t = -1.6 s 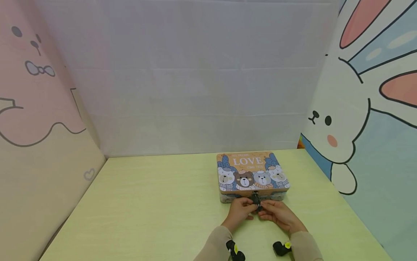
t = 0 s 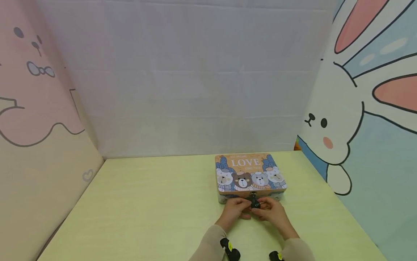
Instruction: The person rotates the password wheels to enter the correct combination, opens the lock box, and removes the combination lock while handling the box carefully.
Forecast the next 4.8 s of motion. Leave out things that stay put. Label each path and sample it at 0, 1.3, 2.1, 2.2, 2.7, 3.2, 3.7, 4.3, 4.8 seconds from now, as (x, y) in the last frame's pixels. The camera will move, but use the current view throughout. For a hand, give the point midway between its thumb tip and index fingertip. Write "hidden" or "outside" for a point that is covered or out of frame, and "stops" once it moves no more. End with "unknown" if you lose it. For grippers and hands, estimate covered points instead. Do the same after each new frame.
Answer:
left hand: (251, 204) (246, 198) (245, 199) (245, 199) (243, 200) (242, 199) (242, 199) (248, 204) (248, 204)

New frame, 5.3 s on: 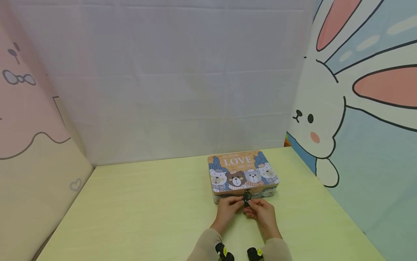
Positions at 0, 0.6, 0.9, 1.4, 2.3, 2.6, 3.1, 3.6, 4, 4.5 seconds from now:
black combination padlock: (247, 199) (249, 199) (249, 199) (248, 201) (249, 210) (250, 214) (252, 225) (252, 238) (253, 248) (252, 252)
left hand: (242, 200) (244, 199) (245, 201) (244, 203) (247, 208) (248, 213) (250, 224) (250, 239) (250, 249) (250, 254)
right hand: (247, 202) (249, 203) (249, 204) (249, 204) (250, 210) (251, 215) (254, 225) (254, 237) (254, 247) (254, 251)

